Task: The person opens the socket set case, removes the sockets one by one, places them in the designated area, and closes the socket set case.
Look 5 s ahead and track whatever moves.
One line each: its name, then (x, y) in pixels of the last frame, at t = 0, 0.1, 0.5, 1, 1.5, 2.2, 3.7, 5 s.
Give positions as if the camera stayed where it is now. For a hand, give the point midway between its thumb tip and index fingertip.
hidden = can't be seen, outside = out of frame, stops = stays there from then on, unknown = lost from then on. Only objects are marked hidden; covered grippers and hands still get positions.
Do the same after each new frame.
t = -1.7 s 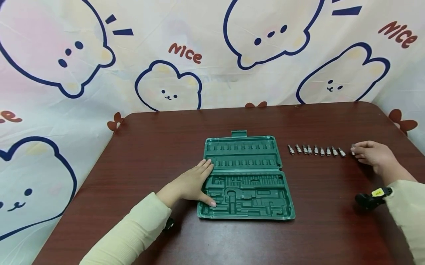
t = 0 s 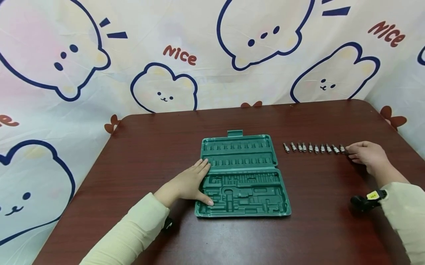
green plastic socket set case: (242, 176) (242, 176) (242, 176) (242, 176) (242, 176) (241, 176) (239, 173) (241, 188)
right hand: (341, 147) (341, 147) (335, 145) (309, 146) (277, 145) (265, 143) (269, 139) (274, 166)

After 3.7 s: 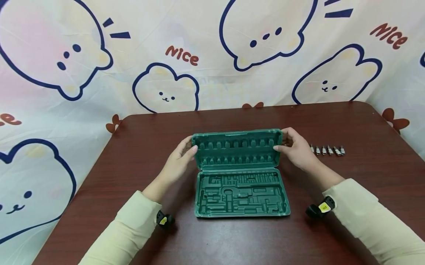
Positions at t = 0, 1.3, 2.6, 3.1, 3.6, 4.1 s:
green plastic socket set case: (240, 174) (242, 189) (242, 193) stops
left hand: (191, 140) (197, 170) (225, 201) (236, 202) stops
right hand: (270, 140) (275, 167) (270, 197) unknown

